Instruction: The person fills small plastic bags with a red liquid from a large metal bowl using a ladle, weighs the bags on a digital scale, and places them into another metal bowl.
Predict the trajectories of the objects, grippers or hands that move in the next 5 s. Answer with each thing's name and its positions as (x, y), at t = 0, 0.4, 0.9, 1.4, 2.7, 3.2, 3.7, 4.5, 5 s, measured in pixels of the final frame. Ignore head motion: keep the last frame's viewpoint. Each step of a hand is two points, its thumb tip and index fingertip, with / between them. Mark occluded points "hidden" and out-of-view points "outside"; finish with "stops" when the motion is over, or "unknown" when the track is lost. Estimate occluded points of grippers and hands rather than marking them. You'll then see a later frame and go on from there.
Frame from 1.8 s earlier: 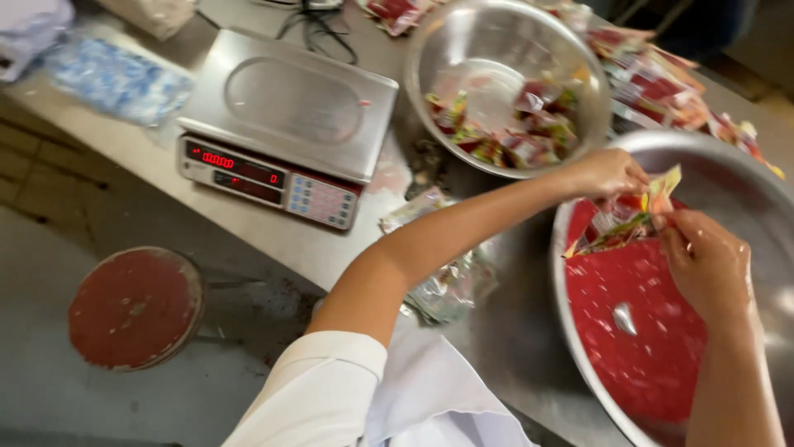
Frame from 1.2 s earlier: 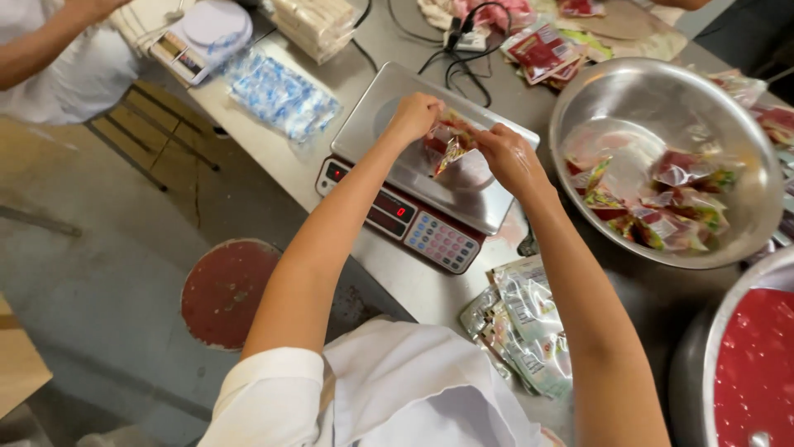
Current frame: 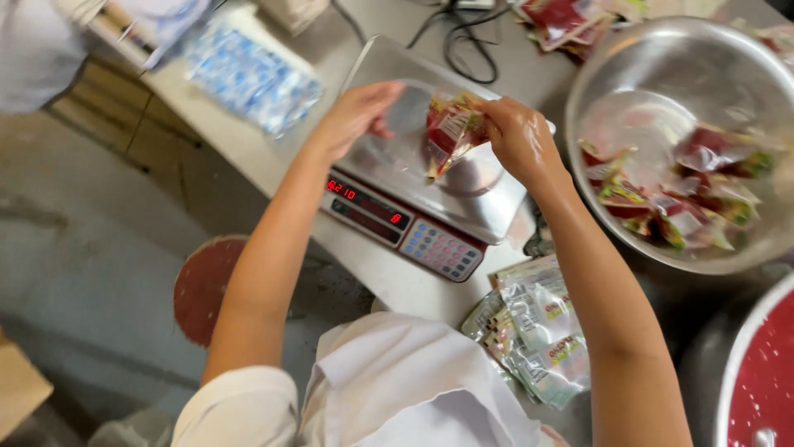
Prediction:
printed plastic pouch with red filling: (453, 130) (648, 101) (605, 121) (604, 105) stops
printed plastic pouch: (546, 335) (546, 335) (546, 335) (546, 335) (656, 298) outside outside outside outside
left hand: (397, 90)/(406, 84) (315, 89)/(326, 86) (380, 112)/(386, 99) (571, 269)/(579, 249) (691, 309)/(690, 283) outside outside outside outside
right hand: (498, 125)/(474, 106) (684, 85)/(674, 79) (643, 117)/(638, 110) (784, 411)/(777, 395) (691, 283)/(683, 295) outside outside (719, 336)/(738, 314) (742, 379)/(732, 355)

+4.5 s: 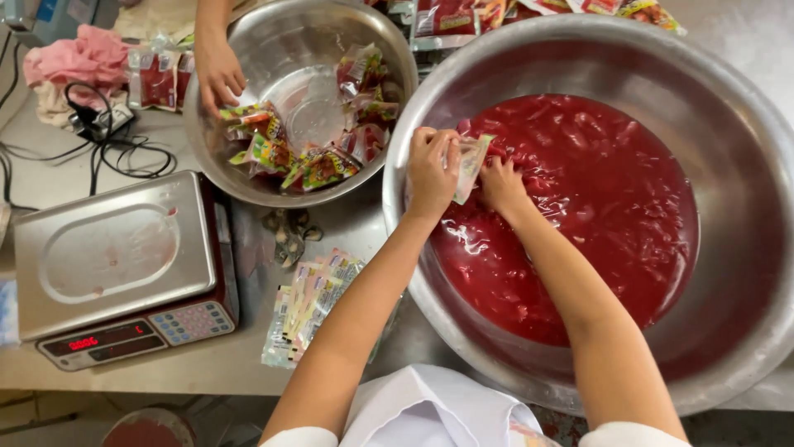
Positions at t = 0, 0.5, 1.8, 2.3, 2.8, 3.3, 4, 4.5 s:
printed plastic pouch: (468, 164) (468, 160) (485, 172) (476, 147) (471, 154) (484, 174) (328, 139) (96, 253)
left hand: (452, 142)/(458, 140) (453, 145)/(459, 135) (473, 150)/(478, 141) (451, 141)/(459, 131) (447, 141)/(454, 131) (469, 149)/(473, 149) (279, 131)/(290, 135) (114, 236)/(99, 226)
right hand: (481, 193)/(480, 166) (495, 217)/(483, 204) (493, 166)/(478, 150) (518, 151)/(514, 142) (481, 200)/(480, 194) (497, 179)/(495, 154) (492, 251)/(483, 242) (474, 204)/(477, 182)

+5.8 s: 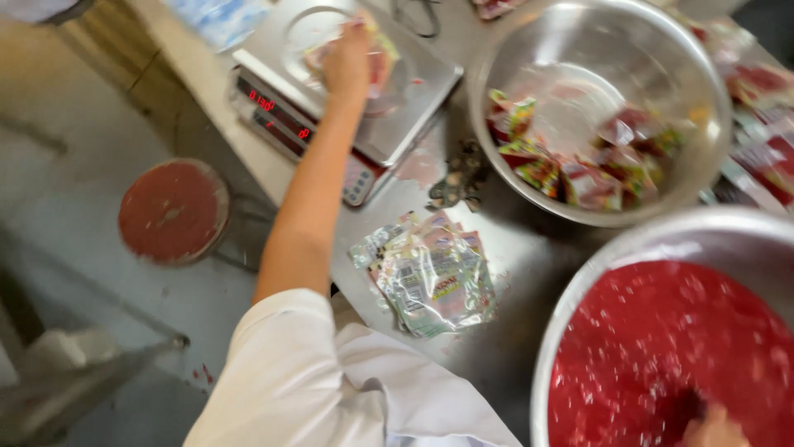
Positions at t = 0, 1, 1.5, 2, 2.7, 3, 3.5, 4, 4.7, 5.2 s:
printed plastic pouch: (354, 57) (382, 71) (392, 77) (384, 77) (366, 63) (362, 53) (525, 116) (709, 407) (466, 28) (348, 69)
red marinated meat piece: hidden (659, 313) (675, 291) (661, 302) (643, 316) (619, 353) (699, 381) outside hidden hidden
left hand: (361, 31)/(358, 33) (400, 91)/(392, 46) (447, 84)/(447, 44) (404, 96)/(399, 65) (376, 119)/(357, 94) (384, 68)/(374, 35) (537, 81)/(545, 78) (775, 400)/(780, 412) outside (370, 82)/(360, 42)
right hand: (698, 420)/(717, 408) (673, 317)/(666, 314) (691, 315)/(689, 305) (614, 323)/(601, 300) (662, 323)/(657, 307) (633, 357)/(624, 345) (703, 379)/(702, 368) outside outside/(775, 444) (717, 431)/(731, 424)

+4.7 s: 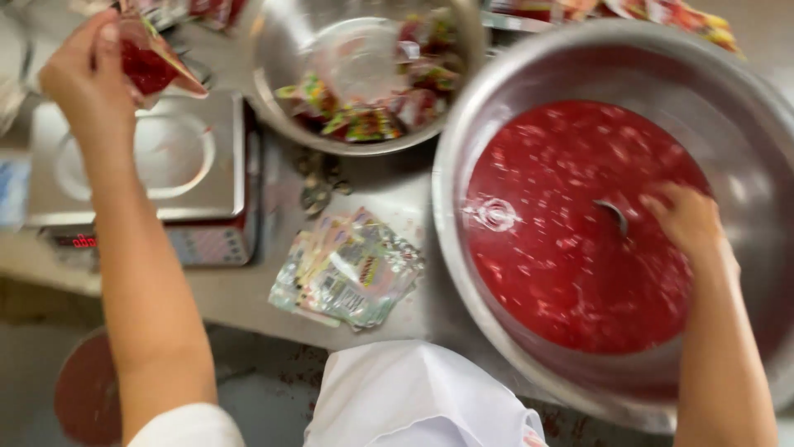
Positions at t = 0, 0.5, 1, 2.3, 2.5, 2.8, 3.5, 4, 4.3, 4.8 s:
printed plastic pouch: (151, 60) (125, 157) (123, 166) (509, 124) (530, 152) (519, 167) (523, 168) (518, 160) (517, 161) (521, 166)
small round metal ladle cup: (609, 219) (623, 216) (562, 170) (563, 187) (573, 186) (574, 188) (556, 182) (540, 190) (542, 196) (568, 179)
left hand: (113, 28)/(124, 14) (158, 152)/(114, 127) (150, 142)/(141, 145) (511, 75)/(520, 82) (546, 116)/(544, 122) (530, 134)/(529, 137) (528, 134)/(531, 132) (513, 130)/(521, 125) (510, 132)/(514, 126) (524, 136)/(518, 140)
right hand: (647, 199)/(651, 190) (629, 210)/(636, 197) (572, 175)/(576, 168) (588, 193)/(583, 187) (595, 193)/(594, 186) (595, 196)/(596, 189) (578, 191)/(583, 182) (553, 199)/(559, 189) (560, 201)/(561, 193) (593, 188)/(593, 178)

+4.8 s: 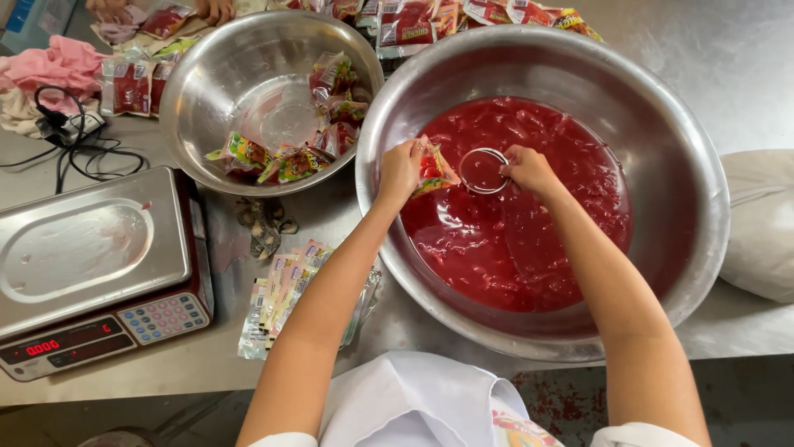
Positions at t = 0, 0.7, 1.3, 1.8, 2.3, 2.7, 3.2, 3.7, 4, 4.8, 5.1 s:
printed plastic pouch: (433, 169) (450, 183) (447, 182) (471, 181) (122, 192) (77, 250) (72, 241) stops
small round metal ladle cup: (484, 170) (484, 130) (505, 155) (501, 232) stops
left hand: (426, 143)/(426, 148) (448, 150)/(446, 168) (441, 148)/(441, 164) (447, 160)/(461, 161) (52, 177)/(82, 160) (12, 241)/(37, 228) outside/(18, 237) outside/(23, 238) outside/(23, 234) outside/(15, 227) outside/(7, 223)
right hand: (504, 172)/(503, 163) (510, 124)/(508, 118) (527, 160)/(524, 148) (486, 188)/(480, 176) (134, 192)/(128, 185) (63, 246)/(33, 219) (67, 250)/(63, 198) (35, 261)/(8, 201) (37, 263)/(1, 213) (59, 232)/(48, 204) (55, 233)/(48, 192)

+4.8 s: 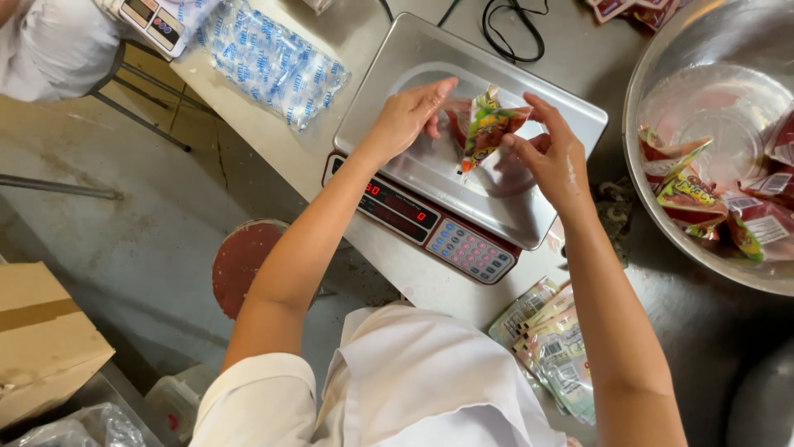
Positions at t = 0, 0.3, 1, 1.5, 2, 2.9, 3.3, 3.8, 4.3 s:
printed plastic pouch: (485, 127) (485, 127) (488, 121) (721, 58) (679, 92) stops
printed plastic pouch: (564, 360) (564, 360) (564, 360) (564, 360) (564, 360) (564, 360) (638, 299) (792, 322) outside
left hand: (444, 85)/(459, 78) (441, 74)/(460, 71) (443, 67)/(465, 59) (318, 82)/(350, 71) (392, 90)/(418, 76) (573, 314)/(594, 298) (652, 365)/(660, 318) (713, 291)/(712, 284) outside
right hand: (509, 135)/(524, 94) (508, 135)/(538, 84) (509, 108)/(503, 110) (757, 47)/(744, 46) (772, 111)/(787, 88) (606, 364)/(618, 364) (668, 313)/(674, 319) (785, 324)/(749, 301) outside

